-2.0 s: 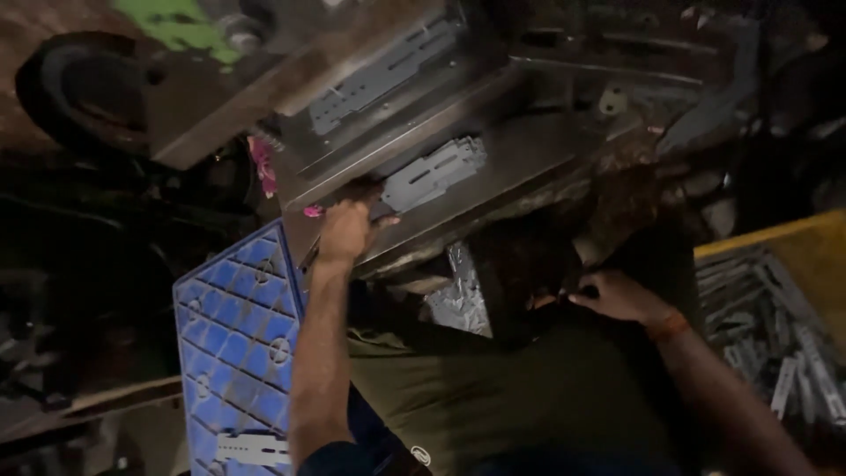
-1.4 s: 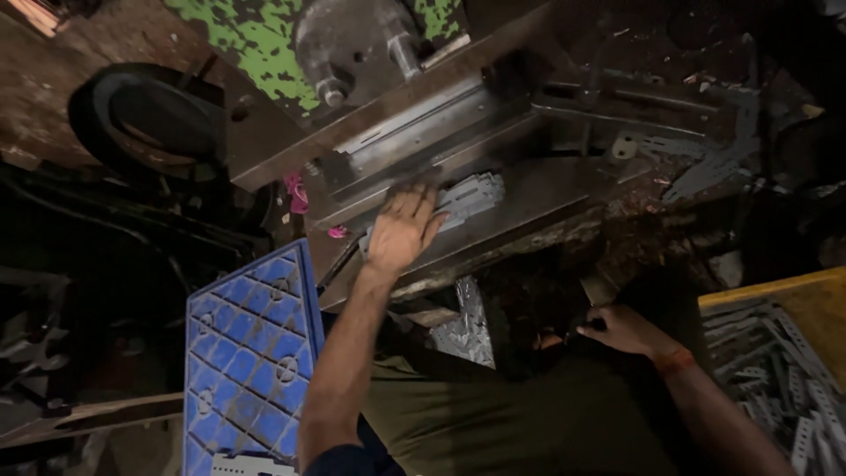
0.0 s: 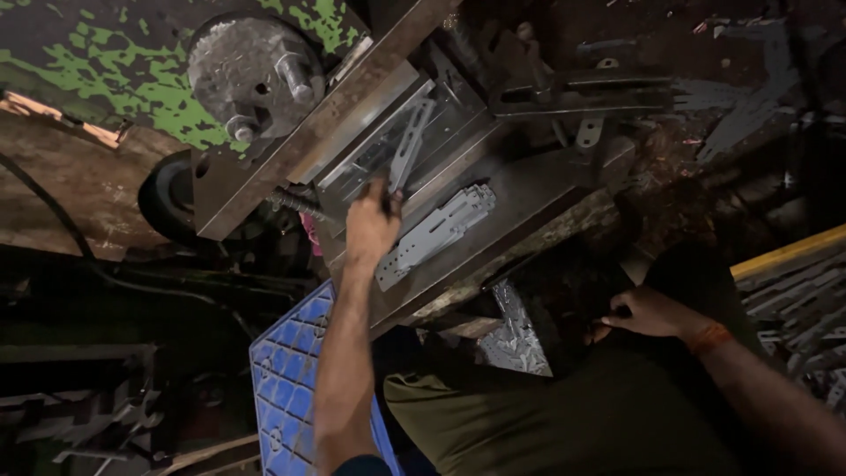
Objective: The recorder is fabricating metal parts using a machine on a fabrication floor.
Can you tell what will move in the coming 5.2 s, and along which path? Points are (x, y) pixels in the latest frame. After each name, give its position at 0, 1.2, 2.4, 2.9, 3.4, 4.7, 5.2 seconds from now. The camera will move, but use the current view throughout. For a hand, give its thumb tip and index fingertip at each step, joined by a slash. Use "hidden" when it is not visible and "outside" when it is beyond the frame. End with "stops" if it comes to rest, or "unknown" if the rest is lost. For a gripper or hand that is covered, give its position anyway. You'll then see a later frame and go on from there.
grey slotted metal strip: (411, 143) (413, 138) (609, 269) (650, 276) (655, 276) (681, 276) (645, 234)
grey slotted metal strip: hidden hidden hidden hidden (442, 222) (399, 154) (399, 154)
left hand: (398, 195)/(387, 173) (402, 187)/(398, 187) (562, 324)/(554, 291) (414, 263)/(413, 256) (405, 270)/(409, 256) (438, 258)/(424, 228) (404, 256)/(412, 234)
right hand: (605, 321)/(615, 316) (603, 326)/(610, 316) (587, 295)/(579, 288) (650, 267)/(650, 279) (649, 267)/(648, 279) (677, 266)/(659, 266) (621, 251)/(634, 242)

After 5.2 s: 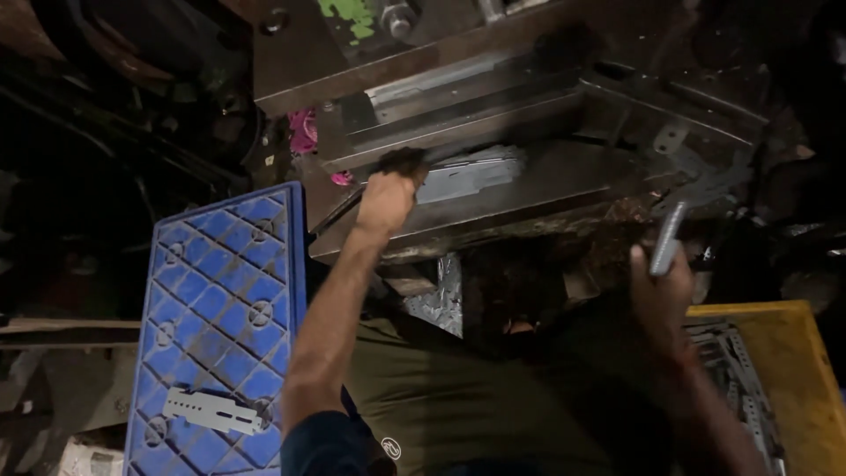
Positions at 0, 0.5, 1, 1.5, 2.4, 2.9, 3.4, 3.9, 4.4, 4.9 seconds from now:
grey slotted metal strip: (668, 241) (441, 130) (566, 181) (625, 274) (534, 196) (431, 128) (654, 262) (605, 261) (577, 231) (450, 116)
grey slotted metal strip: (443, 82) (443, 82) (566, 173) (636, 272) (533, 183) (437, 134) (664, 265) (623, 264) (577, 216) (457, 125)
grey slotted metal strip: (456, 161) (462, 175) (440, 168) (437, 83) (437, 83) (428, 105) (661, 260) (616, 267) (575, 208) (458, 122)
grey slotted metal strip: hidden hidden hidden hidden (435, 184) (442, 178) (443, 44) (428, 73) (428, 73) (402, 68)
left hand: (408, 187)/(425, 166) (424, 207)/(439, 180) (409, 175)/(417, 153) (469, 124)/(465, 85) (413, 199)/(424, 181) (408, 207)/(422, 190) (423, 81)/(426, 73) (439, 181)/(430, 166) (431, 193)/(414, 174) (431, 194)/(413, 177)
right hand: (634, 250)/(645, 245) (470, 117)/(449, 98) (555, 201)/(559, 172) (628, 267)/(617, 258) (547, 184)/(552, 154) (451, 126)/(441, 112) (658, 268)/(631, 253) (591, 264)/(588, 252) (563, 220)/(585, 196) (467, 134)/(458, 107)

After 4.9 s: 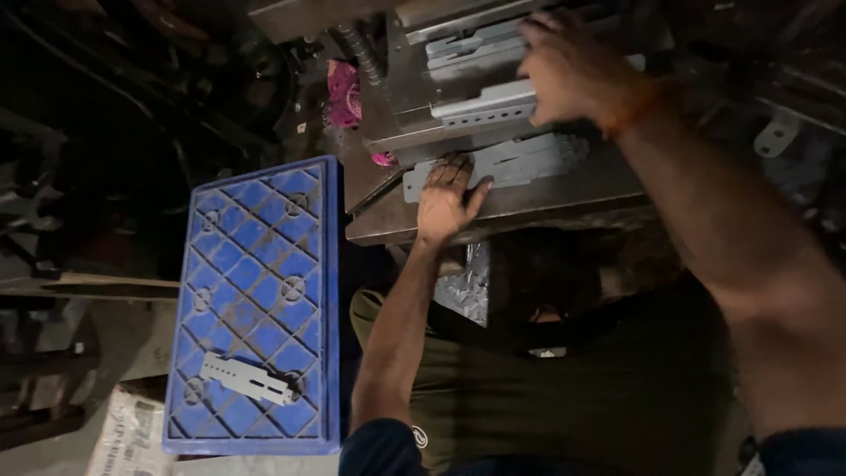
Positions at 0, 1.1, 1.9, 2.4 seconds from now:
grey slotted metal strip: (522, 99) (770, 343) hidden hidden
grey slotted metal strip: (522, 108) (771, 349) hidden hidden
grey slotted metal strip: (522, 104) (761, 338) hidden hidden
grey slotted metal strip: (496, 42) (800, 335) hidden hidden
left hand: (488, 182)/(470, 161) (482, 184)/(458, 176) (503, 183)/(492, 161) (505, 177)/(496, 155)
right hand: (539, 120)/(533, 89) (784, 371)/(773, 376) (678, 392)/(666, 369) (674, 418)/(669, 386)

